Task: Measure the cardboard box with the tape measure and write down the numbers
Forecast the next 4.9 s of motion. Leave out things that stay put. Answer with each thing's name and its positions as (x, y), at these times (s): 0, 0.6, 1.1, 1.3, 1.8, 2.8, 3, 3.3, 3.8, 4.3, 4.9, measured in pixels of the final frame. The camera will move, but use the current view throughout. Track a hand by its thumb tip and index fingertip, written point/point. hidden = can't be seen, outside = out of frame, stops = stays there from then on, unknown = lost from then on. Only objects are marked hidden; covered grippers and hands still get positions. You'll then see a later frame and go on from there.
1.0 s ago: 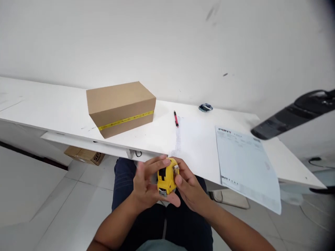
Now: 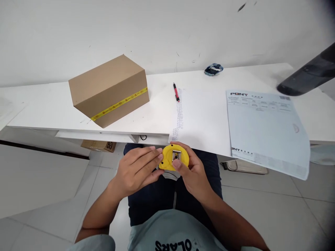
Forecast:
yellow tape measure: (173, 158) (168, 160) (168, 160) (166, 160) (174, 178) (133, 50) (132, 55) (135, 54) (143, 55) (140, 56) (140, 57)
left hand: (162, 171)/(164, 158) (151, 168)/(156, 156) (147, 158)/(154, 153) (146, 156)/(151, 153) (98, 140)/(100, 137) (64, 113)/(70, 108) (65, 113)/(70, 109) (71, 114)/(72, 106) (70, 117)/(69, 107) (77, 116)/(71, 105) (66, 112)/(72, 106)
right hand: (172, 160)/(172, 145) (164, 162)/(168, 145) (160, 165)/(173, 149) (158, 165)/(174, 149) (173, 185)/(181, 166) (140, 49)/(140, 41) (139, 54)/(138, 48) (142, 55)/(140, 47) (148, 57)/(146, 50) (146, 56)/(142, 51) (137, 58)/(140, 54)

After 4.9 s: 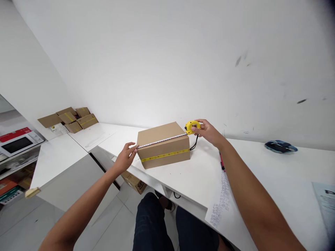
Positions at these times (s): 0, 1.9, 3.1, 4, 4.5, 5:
yellow tape measure: (192, 127) (212, 132) (228, 145) (226, 145) (205, 141) (210, 143)
cardboard box with yellow tape: (163, 144) (173, 155) stops
left hand: (136, 150)/(139, 146) (163, 136)/(151, 130) (169, 139)/(160, 135) (170, 139)/(163, 138) (170, 139)/(163, 137) (167, 138)/(161, 141)
right hand: (190, 128)/(193, 123) (208, 138)/(212, 136) (219, 149)/(226, 146) (215, 149)/(223, 141) (196, 144)/(203, 137) (201, 145)/(210, 138)

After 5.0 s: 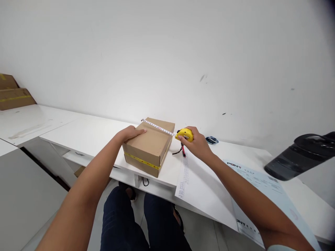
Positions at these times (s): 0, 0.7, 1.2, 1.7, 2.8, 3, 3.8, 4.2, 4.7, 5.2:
yellow tape measure: (184, 135) (173, 138) (159, 131) (157, 130) (223, 148) (223, 153) (218, 147) stops
cardboard box with yellow tape: (149, 146) (134, 145) (126, 149) (128, 143) stops
red and black pen: (183, 151) (183, 151) (183, 151) (183, 151) (183, 151) (183, 151) (186, 150) (210, 156) (204, 144) (203, 144)
left hand: (147, 130)/(139, 134) (125, 148)/(126, 150) (112, 126)/(115, 128) (118, 135)/(117, 131) (123, 145)/(118, 130) (164, 179)/(160, 161) (181, 195)/(182, 178) stops
right hand: (179, 136)/(183, 131) (165, 140)/(167, 134) (155, 136)/(154, 130) (152, 133)/(155, 128) (213, 144)/(217, 145) (214, 151)/(217, 155) (182, 141)/(179, 139) (198, 149)/(195, 153) (193, 144)/(192, 145) (194, 145)/(195, 148)

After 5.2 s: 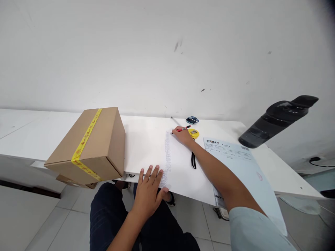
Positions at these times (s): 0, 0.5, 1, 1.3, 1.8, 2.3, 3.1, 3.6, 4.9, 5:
yellow tape measure: (193, 133) (193, 133) (193, 133) (193, 133) (193, 133) (193, 133) (188, 141) (128, 158) (94, 143) (91, 145)
red and black pen: (181, 130) (181, 129) (181, 130) (181, 130) (180, 130) (179, 131) (154, 164) stops
left hand: (164, 187)/(163, 170) (164, 186)/(163, 170) (164, 186)/(163, 170) (164, 187)/(164, 170) (164, 187)/(163, 170) (163, 186)/(163, 170) (168, 188)/(165, 175) (63, 172)/(79, 159) (72, 143)/(73, 138) (73, 142)/(77, 140)
right hand: (174, 131)/(175, 134) (174, 131)/(175, 133) (175, 132)/(176, 134) (175, 131)/(176, 134) (175, 132)/(176, 134) (176, 131)/(176, 134) (188, 136)/(195, 135) (155, 138)/(165, 119) (125, 137)/(118, 119) (125, 137)/(118, 120)

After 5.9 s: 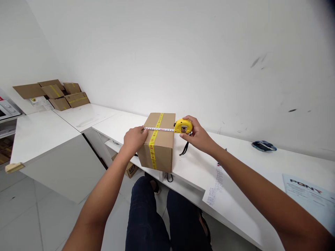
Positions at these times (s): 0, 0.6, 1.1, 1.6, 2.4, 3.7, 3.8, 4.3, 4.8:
yellow tape measure: (183, 126) (183, 122) (183, 128) (177, 125) (181, 124) (204, 115) (203, 115) (223, 108) (238, 115)
cardboard box with yellow tape: (157, 142) (159, 146) (164, 148) (165, 149) (167, 148) (171, 143) stops
left hand: (147, 129)/(145, 130) (150, 131)/(139, 118) (113, 122)/(123, 116) (158, 161)/(135, 141) (162, 156)/(148, 139) (159, 155)/(152, 143) (159, 155)/(152, 143) (160, 158)/(151, 137) (167, 157)/(157, 135)
right hand: (180, 134)/(182, 120) (177, 117)/(184, 117) (180, 126)/(179, 120) (175, 122)/(172, 118) (176, 129)/(179, 114) (197, 121)/(204, 110) (197, 120)/(203, 109) (209, 112)/(224, 100) (221, 117)/(240, 107)

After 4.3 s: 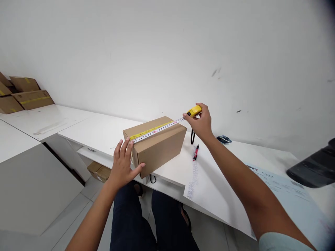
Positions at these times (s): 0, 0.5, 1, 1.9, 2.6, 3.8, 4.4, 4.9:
yellow tape measure: (195, 112) (205, 118) (203, 131) (186, 131) (173, 131) (181, 127) (164, 126) (166, 127)
cardboard box with yellow tape: (155, 145) (155, 145) (160, 144) (151, 131) (139, 139) (139, 143) stops
left hand: (143, 163)/(131, 142) (149, 162)/(137, 140) (152, 160)/(144, 140) (136, 123)/(127, 119) (126, 133)/(120, 134) (129, 139)/(123, 129) stops
right hand: (184, 115)/(194, 105) (193, 119)/(206, 111) (198, 121)/(201, 127) (184, 128)/(187, 123) (170, 131)/(170, 124) (176, 128)/(178, 118) (161, 128)/(160, 121) (186, 125)/(181, 120)

